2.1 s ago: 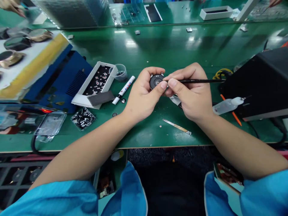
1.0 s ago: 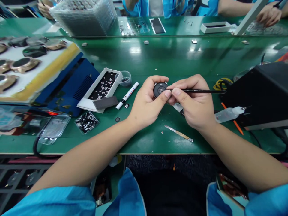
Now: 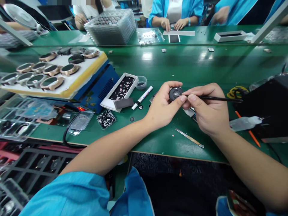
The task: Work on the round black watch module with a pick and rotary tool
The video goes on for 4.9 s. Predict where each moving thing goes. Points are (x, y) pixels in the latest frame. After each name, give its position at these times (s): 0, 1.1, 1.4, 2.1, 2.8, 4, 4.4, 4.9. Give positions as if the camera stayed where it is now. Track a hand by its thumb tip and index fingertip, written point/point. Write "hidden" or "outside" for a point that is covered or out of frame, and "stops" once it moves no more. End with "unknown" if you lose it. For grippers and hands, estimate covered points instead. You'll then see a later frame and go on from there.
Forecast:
left hand: (196, 98)/(181, 87) (197, 98)/(181, 87) (194, 98)/(182, 87) (191, 96)/(182, 88) (195, 97)/(182, 88) (197, 97)/(182, 88) (195, 96)/(182, 88) (197, 97)/(181, 86)

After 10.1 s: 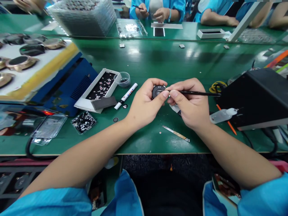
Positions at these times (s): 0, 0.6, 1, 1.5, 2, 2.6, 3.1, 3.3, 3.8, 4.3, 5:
round black watch module: (159, 92) (159, 91) (159, 91) (160, 89) (161, 87) (163, 87) (162, 88) (161, 89) (161, 88) (166, 94) (166, 94)
thin black pick tool: (193, 93) (190, 92) (190, 91) (190, 90) (192, 93) (196, 93) (197, 93) (194, 96) (203, 89) (186, 96) (187, 93)
left hand: (177, 92)/(165, 86) (174, 91)/(164, 84) (176, 93)/(165, 83) (174, 94)/(165, 82) (175, 98)/(165, 73) (176, 99)/(165, 76) (180, 101)/(163, 80) (177, 101)/(162, 81) (172, 103)/(162, 79) (174, 107)/(174, 84) (173, 107)/(174, 85)
right hand: (169, 92)/(173, 92) (168, 91)/(172, 91) (169, 92)/(172, 90) (171, 90)/(171, 87) (171, 91)/(172, 89) (174, 90)/(172, 90) (173, 90)/(172, 91) (172, 91)/(170, 91) (185, 83)/(182, 80) (169, 91)/(173, 91) (173, 94)/(174, 91)

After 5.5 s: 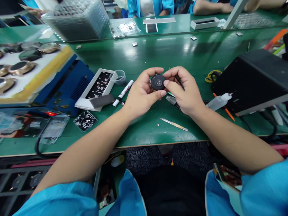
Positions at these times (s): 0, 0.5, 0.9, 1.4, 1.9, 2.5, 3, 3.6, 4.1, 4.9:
round black watch module: (158, 82) (152, 80) (152, 78) (153, 80) (153, 80) (153, 80) (152, 80) (152, 81) (155, 77) (155, 79)
thin black pick tool: (179, 82) (185, 73) (179, 80) (181, 85) (180, 87) (181, 86) (182, 85) (181, 86) (183, 84) (183, 83)
left hand: (168, 97)/(162, 72) (163, 91)/(154, 66) (161, 86)/(155, 68) (163, 90)/(156, 68) (161, 90)/(157, 70) (159, 89)/(156, 71) (162, 90)/(154, 71) (164, 91)/(153, 72) (161, 91)/(158, 66) (161, 92)/(156, 68)
right hand: (165, 83)/(164, 80) (174, 70)/(169, 58) (162, 80)/(158, 75) (162, 85)/(158, 83) (163, 85)/(158, 86) (163, 84)/(158, 85) (163, 84)/(158, 85) (162, 84)/(157, 86) (165, 83)/(160, 85) (165, 82)/(160, 82)

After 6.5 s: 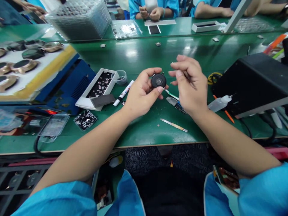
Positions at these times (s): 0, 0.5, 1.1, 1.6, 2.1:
round black watch module: (158, 81) (161, 87) (161, 88) (162, 85) (156, 80)
thin black pick tool: (186, 76) (177, 83) (178, 84) (182, 84) (195, 75)
left hand: (168, 87)/(161, 71) (167, 94)/(169, 74) (169, 94)/(169, 76) (171, 91)/(167, 73) (157, 80)/(156, 72)
right hand: (176, 71)/(169, 68) (164, 84)/(164, 84) (168, 87)/(165, 84) (168, 82)/(164, 79) (202, 53)/(180, 67)

